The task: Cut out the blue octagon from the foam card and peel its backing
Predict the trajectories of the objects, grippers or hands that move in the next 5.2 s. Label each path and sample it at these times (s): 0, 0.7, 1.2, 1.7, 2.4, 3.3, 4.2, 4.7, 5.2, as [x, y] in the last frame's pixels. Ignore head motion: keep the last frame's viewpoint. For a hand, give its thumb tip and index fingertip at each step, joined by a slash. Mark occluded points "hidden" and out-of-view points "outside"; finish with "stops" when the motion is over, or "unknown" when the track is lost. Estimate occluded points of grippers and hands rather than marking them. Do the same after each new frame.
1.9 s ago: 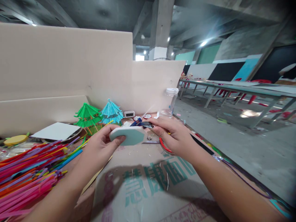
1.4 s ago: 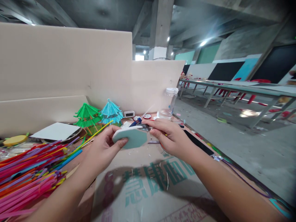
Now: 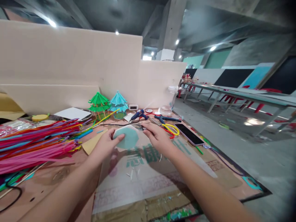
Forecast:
blue foam octagon: [126, 137] [130, 142] [129, 142] [129, 143] [129, 142] [129, 142] [129, 143] stops
pink utility knife: [143, 128] [140, 133] [139, 134] [138, 135] [141, 132] [140, 133] [140, 134] stops
left hand: [127, 134]/[123, 136] [127, 138]/[128, 136] [127, 139]/[128, 135] [128, 140]/[129, 137] [126, 139]/[128, 136] [127, 140]/[129, 136] [128, 140]/[128, 137] [127, 139]/[128, 136] [129, 141]/[130, 140]
right hand: [144, 130]/[139, 124] [142, 136]/[137, 131] [142, 137]/[137, 132] [140, 138]/[136, 133] [144, 135]/[139, 130] [143, 136]/[138, 131] [142, 137]/[138, 132] [141, 138]/[137, 132] [140, 139]/[136, 134]

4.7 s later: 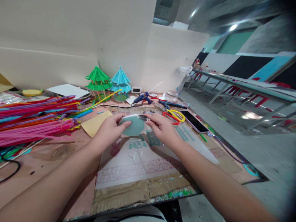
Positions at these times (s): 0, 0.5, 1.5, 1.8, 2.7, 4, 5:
blue foam octagon: [133, 125] [134, 127] [133, 123] [133, 123] [134, 124] [133, 126] [126, 121]
pink utility knife: [144, 117] [144, 119] [144, 117] [144, 118] [144, 121] [144, 119] [146, 128]
left hand: [131, 121]/[132, 118] [133, 124]/[134, 123] [130, 121]/[131, 118] [129, 121]/[131, 118] [129, 123]/[132, 121] [131, 123]/[132, 121] [123, 118]/[125, 116]
right hand: [147, 122]/[142, 115] [146, 122]/[141, 117] [147, 121]/[142, 115] [147, 121]/[141, 116] [145, 123]/[139, 119] [147, 122]/[141, 116] [150, 105]/[151, 99]

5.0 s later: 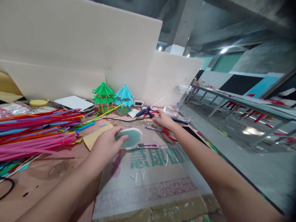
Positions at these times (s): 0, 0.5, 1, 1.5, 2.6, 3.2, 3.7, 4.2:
pink utility knife: [148, 146] [148, 146] [148, 146] [148, 146] [149, 133] stops
right hand: [151, 120]/[153, 113] [144, 113]/[145, 112] [144, 113]/[145, 112] [145, 117]/[149, 116] [151, 136]/[149, 137] [154, 133]/[150, 126] [153, 133]/[150, 128] [153, 134]/[149, 129]

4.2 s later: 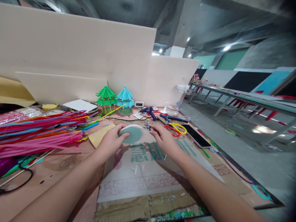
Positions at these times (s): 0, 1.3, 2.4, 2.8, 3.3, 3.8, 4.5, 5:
right hand: [151, 130]/[148, 126] [148, 134]/[145, 130] [148, 134]/[145, 131] [148, 134]/[144, 130] [149, 132]/[146, 127] [147, 134]/[144, 130] stops

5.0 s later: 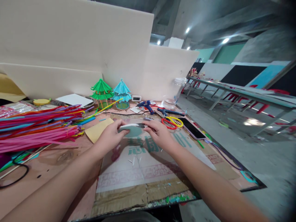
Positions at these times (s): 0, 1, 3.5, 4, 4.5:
blue foam octagon: [131, 131] [125, 125] [127, 127] [127, 126] [131, 127]
left hand: [129, 130]/[127, 130] [121, 125]/[122, 125] [123, 127]/[126, 127] [124, 126]/[125, 123] [128, 124]/[128, 122]

